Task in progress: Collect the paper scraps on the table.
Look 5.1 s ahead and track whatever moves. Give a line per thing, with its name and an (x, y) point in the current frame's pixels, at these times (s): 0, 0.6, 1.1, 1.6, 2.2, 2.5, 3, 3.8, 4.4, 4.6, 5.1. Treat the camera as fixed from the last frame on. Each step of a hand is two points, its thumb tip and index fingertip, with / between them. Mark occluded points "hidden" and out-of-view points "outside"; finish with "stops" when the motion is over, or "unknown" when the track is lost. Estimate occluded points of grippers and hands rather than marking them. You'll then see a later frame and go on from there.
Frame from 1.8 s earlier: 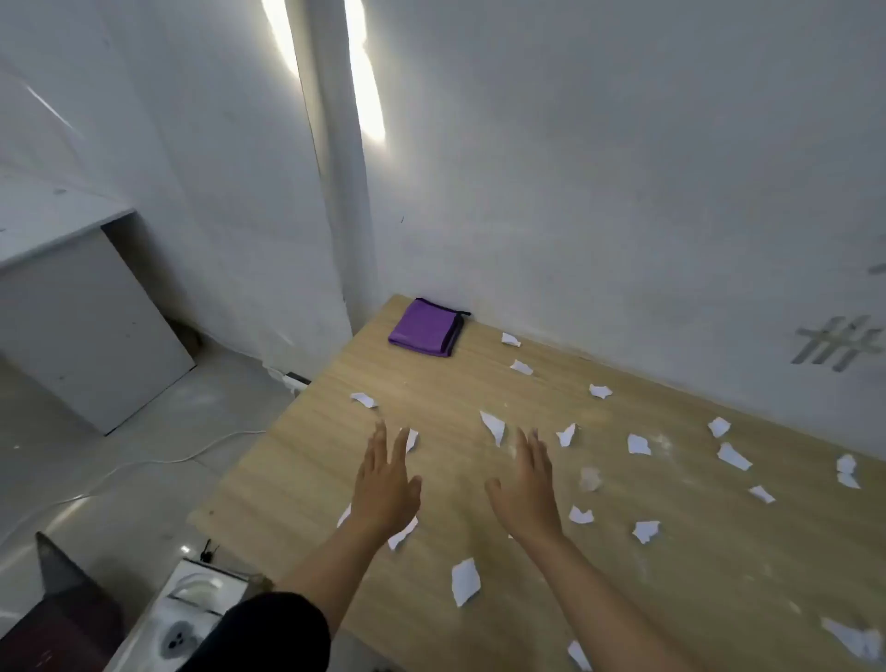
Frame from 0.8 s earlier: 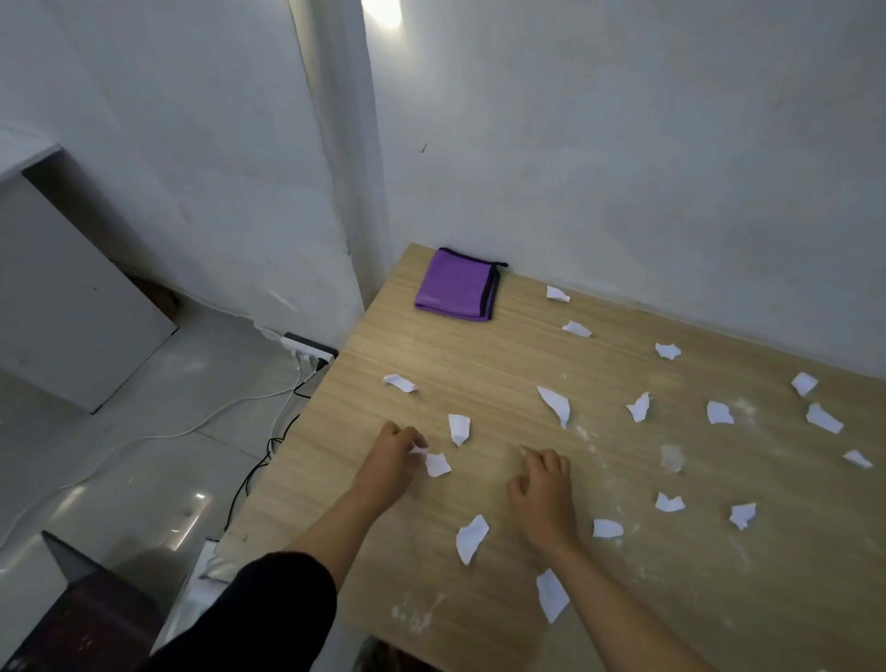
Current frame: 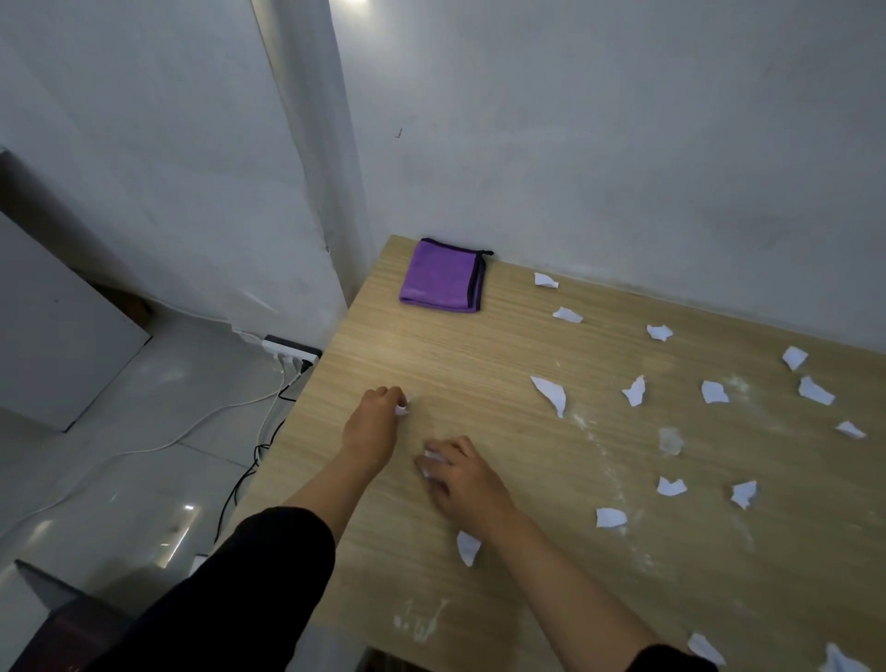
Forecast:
white paper scrap: (401, 410) (418, 489) (499, 567) hidden hidden hidden hidden hidden hidden hidden hidden
white paper scrap: (611, 517) (606, 526) (602, 534) hidden hidden hidden hidden hidden hidden hidden hidden
white paper scrap: (706, 648) (706, 648) (706, 648) (706, 648) (720, 668) (698, 627) hidden hidden hidden hidden hidden
white paper scrap: (840, 661) (840, 661) (840, 661) (840, 661) (811, 653) (787, 590) hidden hidden hidden hidden hidden
white paper scrap: (671, 486) (671, 486) (671, 486) (671, 486) (671, 486) (671, 486) (677, 488) (597, 494) hidden hidden hidden
white paper scrap: (745, 493) (745, 493) (745, 493) (745, 493) (745, 493) (745, 493) (746, 506) (665, 540) hidden hidden hidden
left hand: (385, 412)/(396, 402) (405, 493)/(413, 475) (478, 549)/(480, 549) (574, 576)/(549, 525) outside/(735, 653) (695, 623)/(700, 619) (683, 508)/(685, 460) (606, 505)/(602, 503) (612, 552)/(591, 524) (583, 498)/(580, 474) (565, 406)/(573, 389)
right hand: (429, 480)/(421, 465) (590, 490)/(569, 477) (617, 568)/(605, 555) (606, 570)/(583, 548) outside/(817, 639) (807, 607)/(785, 589) (753, 507)/(737, 480) (668, 531)/(658, 523) (646, 516)/(629, 493) (679, 458)/(668, 427) (641, 417)/(624, 390)

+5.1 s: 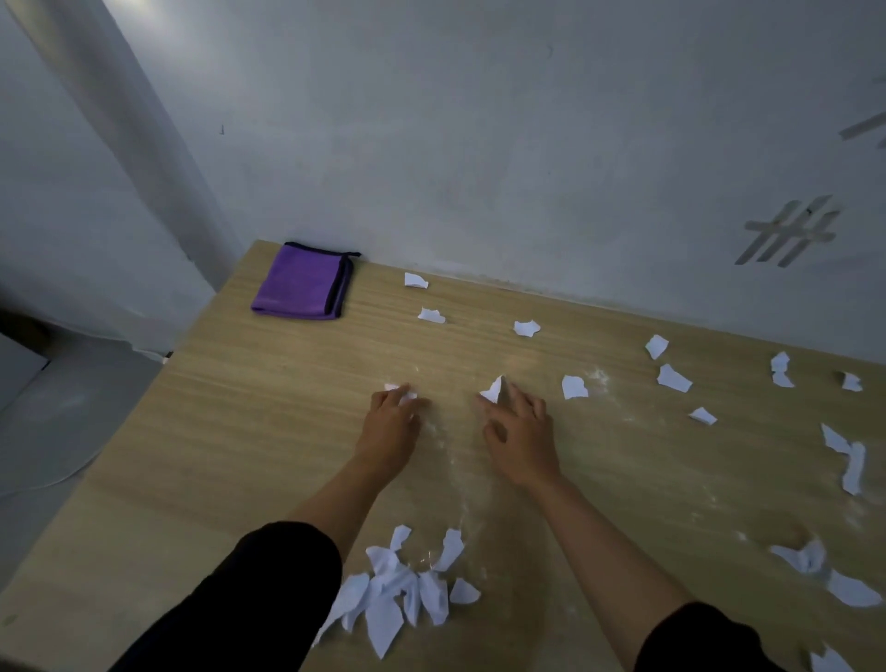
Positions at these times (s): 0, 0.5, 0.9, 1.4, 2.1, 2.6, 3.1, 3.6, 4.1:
white paper scrap: (401, 392) (413, 363) (414, 312) (414, 325) (416, 342) (413, 488) hidden hidden hidden
white paper scrap: (526, 328) (519, 327) (516, 329) (436, 328) (453, 327) (445, 476) hidden hidden hidden
white paper scrap: (415, 280) (415, 280) (415, 280) (422, 270) (427, 315) (411, 453) hidden hidden hidden
bunch of white paper scraps: (397, 589) (397, 589) (397, 589) (397, 589) (397, 589) (397, 589) (433, 575) (439, 589) (439, 589)
left hand: (412, 415)/(425, 395) (412, 357)/(419, 352) (413, 296)/(421, 293) (391, 302)/(422, 267) (422, 321)/(422, 305) (399, 466)/(400, 458) (424, 575)/(421, 545) (535, 436)/(544, 415) (588, 395)/(589, 384)
right hand: (490, 420)/(476, 392) (523, 333)/(518, 333) (531, 337)/(518, 327) (428, 325)/(423, 302) (454, 317)/(451, 319) (451, 465)/(451, 463) (477, 553)/(458, 540) (652, 462)/(636, 446) (702, 422)/(689, 410)

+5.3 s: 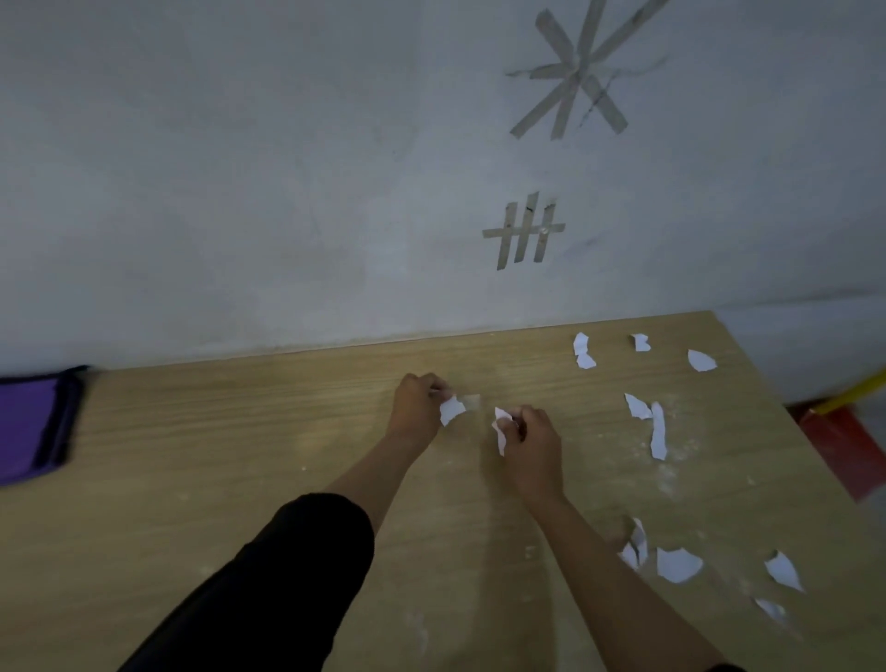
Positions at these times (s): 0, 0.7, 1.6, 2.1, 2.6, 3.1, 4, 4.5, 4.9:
white paper scrap: (501, 428) outside hidden hidden hidden hidden hidden hidden hidden
white paper scrap: (451, 409) (273, 646) hidden hidden hidden hidden hidden hidden hidden
white paper scrap: (680, 661) (680, 661) (680, 661) (671, 653) (662, 646) (672, 618) (766, 577) (750, 599) (693, 599)
white paper scrap: (634, 546) (634, 546) (634, 546) (634, 546) (626, 543) (625, 542) (631, 558) (625, 563) (575, 591)
white paper scrap: (678, 564) (678, 564) (678, 564) (678, 564) (678, 564) (681, 560) (659, 585) stops
left hand: (437, 394)/(442, 395) (252, 630)/(259, 626) outside outside/(527, 663) (633, 584)/(639, 534) (632, 559)/(649, 545) (655, 574)/(668, 570) (658, 593)/(657, 554) (603, 623)/(598, 578)
right hand: (503, 416)/(503, 421) (346, 637)/(351, 649) outside outside/(644, 670) (669, 632)/(662, 618) (688, 608)/(668, 591) (793, 583)/(783, 569) (765, 597)/(751, 588) (714, 608)/(700, 594)

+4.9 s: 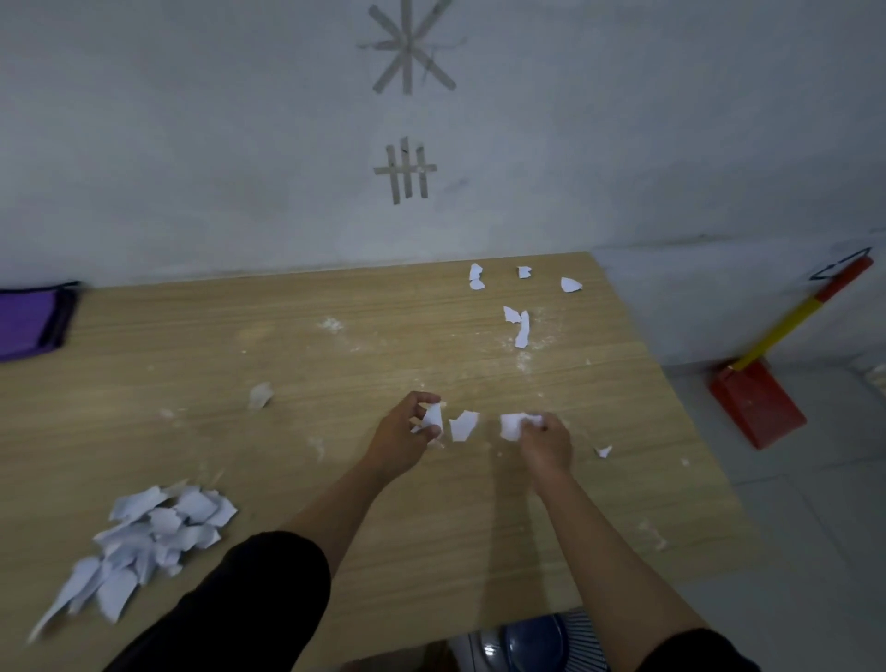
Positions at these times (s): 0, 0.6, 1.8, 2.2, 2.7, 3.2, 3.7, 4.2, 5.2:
white paper scrap: (518, 425) (589, 454) (135, 518) hidden hidden hidden hidden hidden hidden
white paper scrap: (431, 418) (440, 437) (128, 502) hidden hidden hidden hidden hidden hidden
long white paper scrap: (521, 326) (521, 326) (521, 326) (521, 326) (521, 326) (521, 326) (525, 318) (537, 286) (511, 280)
white paper scrap: (570, 284) (570, 284) (570, 284) (570, 284) (570, 284) (570, 284) (570, 284) (570, 284) (535, 253)
left hand: (438, 425)/(439, 399) (446, 443)/(445, 417) (113, 502)/(113, 497) (109, 497)/(110, 478) (280, 414)/(288, 404) (447, 324)/(445, 325) (513, 318)/(517, 307) (512, 295)/(506, 282) (474, 282)/(482, 281)
right hand: (527, 426)/(525, 423) (599, 462)/(610, 453) (191, 493)/(190, 491) (188, 491)/(199, 496) (341, 421)/(339, 411) (526, 341)/(522, 331) (527, 317)/(529, 322) (552, 286)/(547, 292) (521, 272)/(525, 256)

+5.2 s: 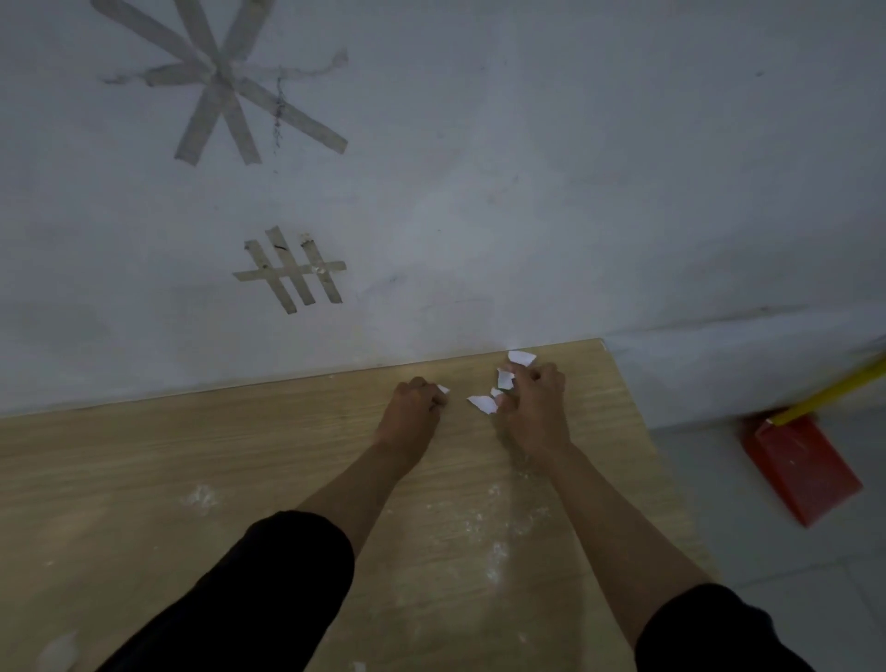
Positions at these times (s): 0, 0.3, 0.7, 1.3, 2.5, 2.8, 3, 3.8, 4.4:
long white paper scrap: (485, 403) (485, 401) (481, 409) (307, 531) hidden hidden hidden hidden hidden
white paper scrap: (442, 389) (441, 392) (432, 408) (262, 533) hidden hidden hidden hidden hidden
white paper scrap: (522, 358) (505, 367) hidden hidden hidden hidden hidden hidden hidden
left hand: (429, 407)/(443, 403) (431, 409)/(443, 404) (414, 425)/(433, 420) (246, 531)/(263, 523) outside outside outside outside outside
right hand: (499, 392)/(506, 364) (490, 391)/(494, 388) (497, 403)/(499, 398) (326, 527)/(322, 517) outside outside outside outside outside

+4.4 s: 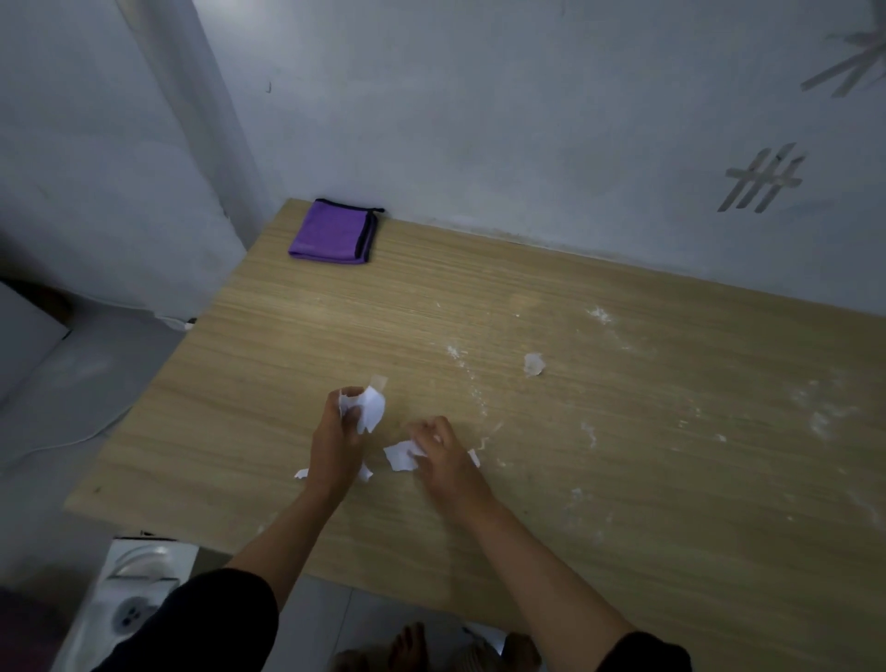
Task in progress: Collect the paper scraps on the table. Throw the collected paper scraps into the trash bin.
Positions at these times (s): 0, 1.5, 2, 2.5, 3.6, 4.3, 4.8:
bunch of white paper scraps: (365, 412) (618, 448) outside outside outside outside hidden
left hand: (356, 414)/(361, 395) (556, 418)/(566, 410) (831, 611)/(819, 602) outside outside outside outside
right hand: (416, 449)/(405, 420) (658, 446)/(658, 450) outside outside outside outside outside

